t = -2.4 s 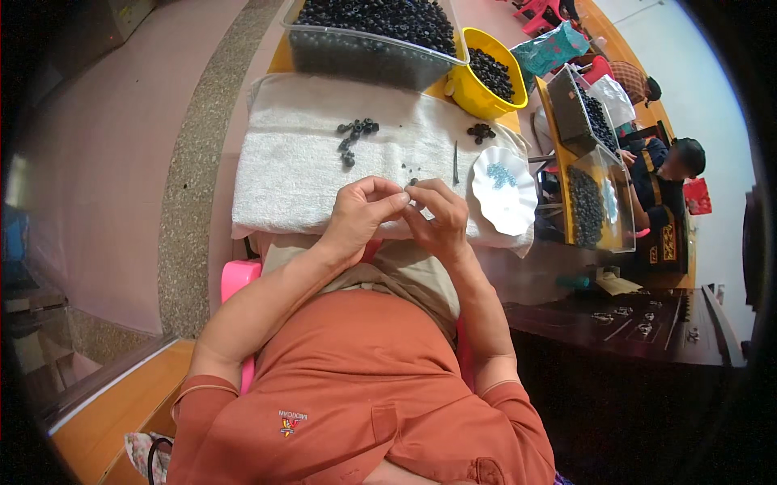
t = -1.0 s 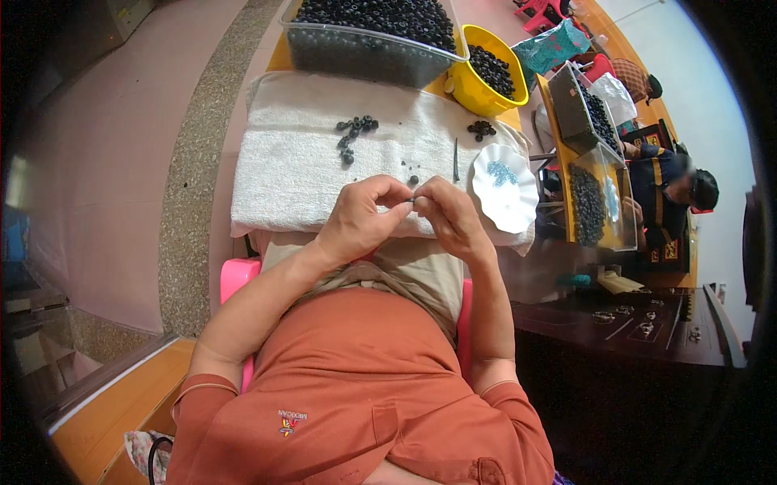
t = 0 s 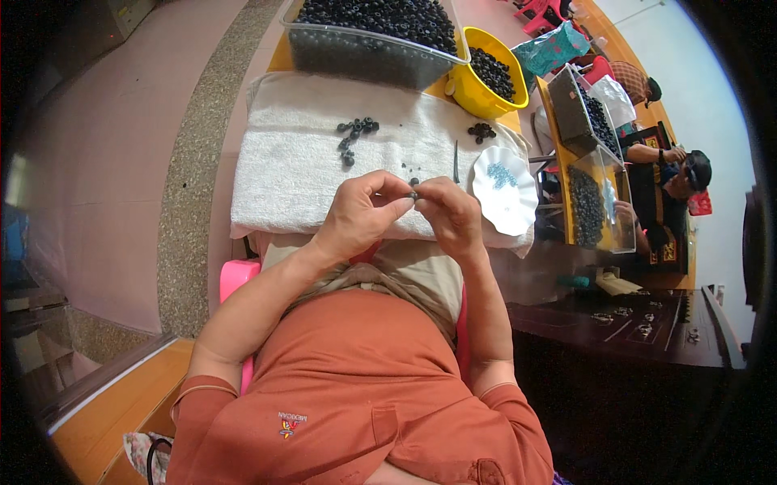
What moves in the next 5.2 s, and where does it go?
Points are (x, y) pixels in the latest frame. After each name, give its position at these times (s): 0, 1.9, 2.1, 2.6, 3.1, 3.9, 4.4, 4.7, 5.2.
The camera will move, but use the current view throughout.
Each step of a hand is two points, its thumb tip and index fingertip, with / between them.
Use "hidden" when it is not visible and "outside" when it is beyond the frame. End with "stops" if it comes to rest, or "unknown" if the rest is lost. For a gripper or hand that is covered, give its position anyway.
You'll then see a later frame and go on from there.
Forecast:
right hand: (419, 201)/(418, 192) (422, 204)/(421, 201) (421, 206)/(422, 202) (422, 209)/(423, 207) (422, 201)/(415, 198) (416, 195)/(411, 192) (404, 204)/(415, 181) (405, 202)/(416, 183) (401, 201)/(409, 187)

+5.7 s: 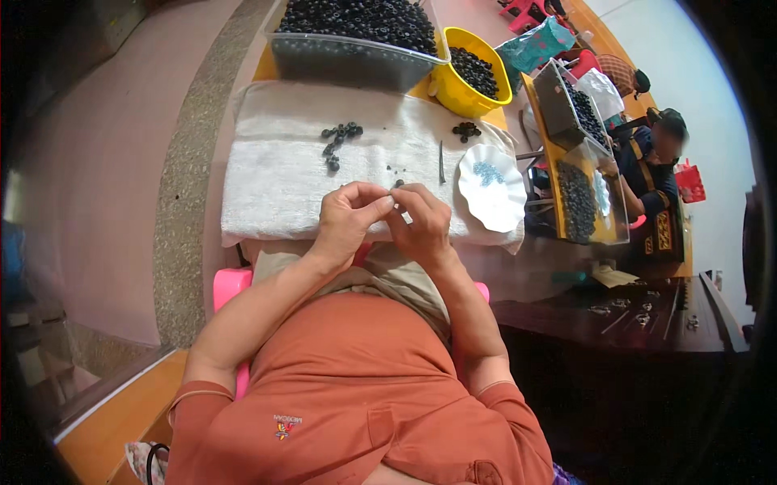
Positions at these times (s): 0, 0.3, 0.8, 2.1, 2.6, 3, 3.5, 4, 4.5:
small black plastic cap: (358, 130) (358, 130) (358, 130) (354, 133) (378, 152) (376, 199) (383, 203) stops
left hand: (387, 200)/(387, 196) (389, 204)/(390, 198) (405, 268)/(398, 240) outside (336, 158)/(333, 148) (367, 189)/(369, 188) (371, 196)/(370, 192) (365, 196)/(368, 192) (371, 200)/(374, 197)
right hand: (391, 205)/(395, 192) (393, 207)/(398, 193) (500, 107)/(511, 99) (364, 143)/(356, 128) (376, 163)/(379, 151) (370, 211)/(378, 195) (371, 216)/(381, 200) (401, 207)/(406, 191) (502, 192)/(504, 186)

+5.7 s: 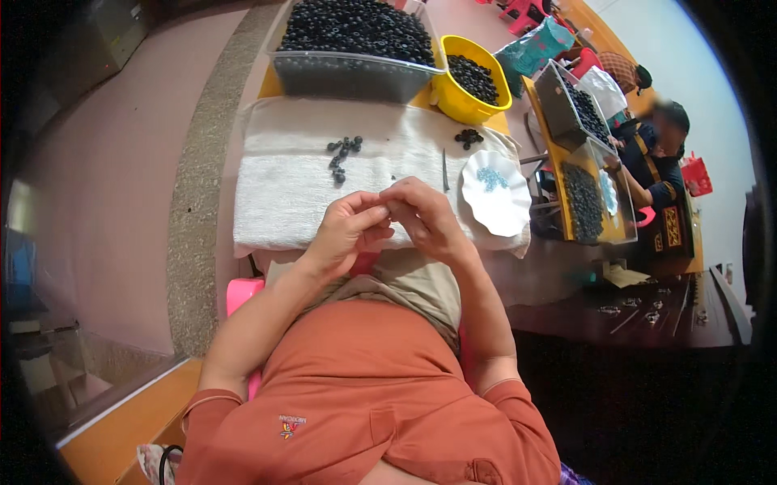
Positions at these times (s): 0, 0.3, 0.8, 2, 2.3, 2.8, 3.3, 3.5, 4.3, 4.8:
small black plastic cap: hidden hidden hidden hidden hidden hidden hidden hidden (351, 147) (368, 153)
right hand: (401, 203)/(391, 195) (389, 209)/(382, 200) (397, 219)/(392, 214) (378, 166)/(375, 150) (358, 160)/(351, 140) (358, 159)/(355, 147) (355, 161)/(350, 150) (360, 156)/(350, 145) (359, 151)/(350, 142) (375, 159)/(371, 151)

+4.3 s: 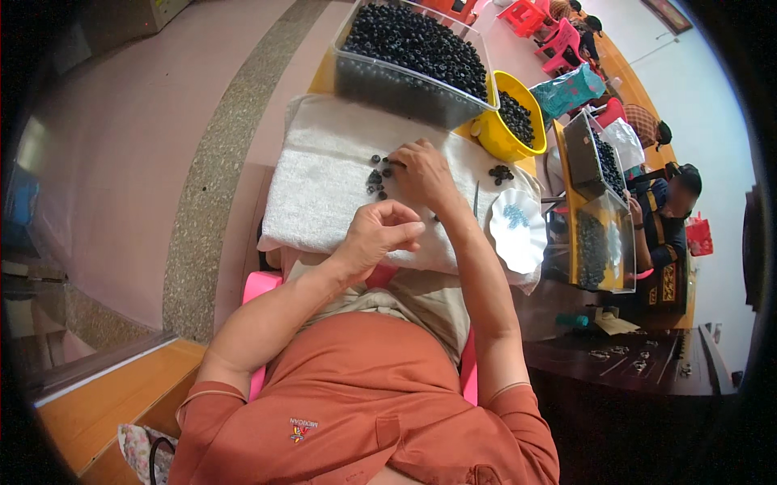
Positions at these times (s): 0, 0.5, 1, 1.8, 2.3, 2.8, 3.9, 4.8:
small black plastic cap: (393, 162) (411, 172) (428, 184) (418, 215) (414, 218) (413, 219) (421, 230) (416, 227)
right hand: (400, 168)/(393, 157) (417, 180)/(414, 171) (432, 185)/(427, 176) (426, 212)/(418, 213) (420, 220)/(415, 219) (419, 226)/(413, 217) (429, 230)/(422, 226) (422, 231)/(413, 221)

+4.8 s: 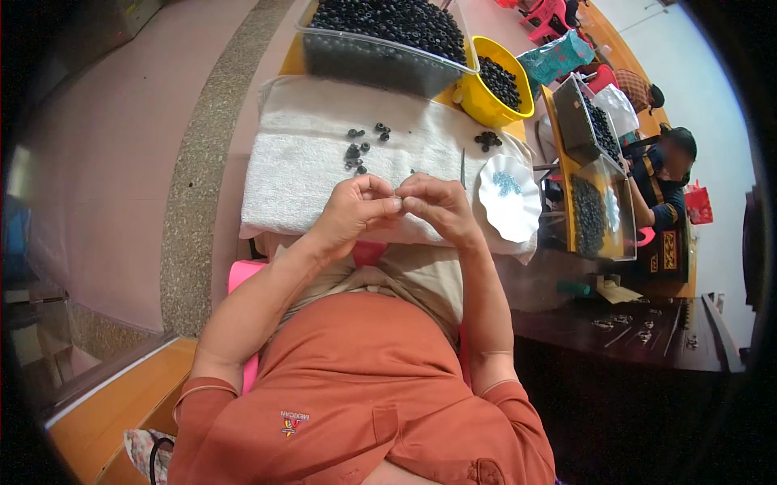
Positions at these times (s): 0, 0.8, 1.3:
right hand: (406, 204)/(396, 194) (393, 210)/(395, 184) (388, 212)/(390, 185)

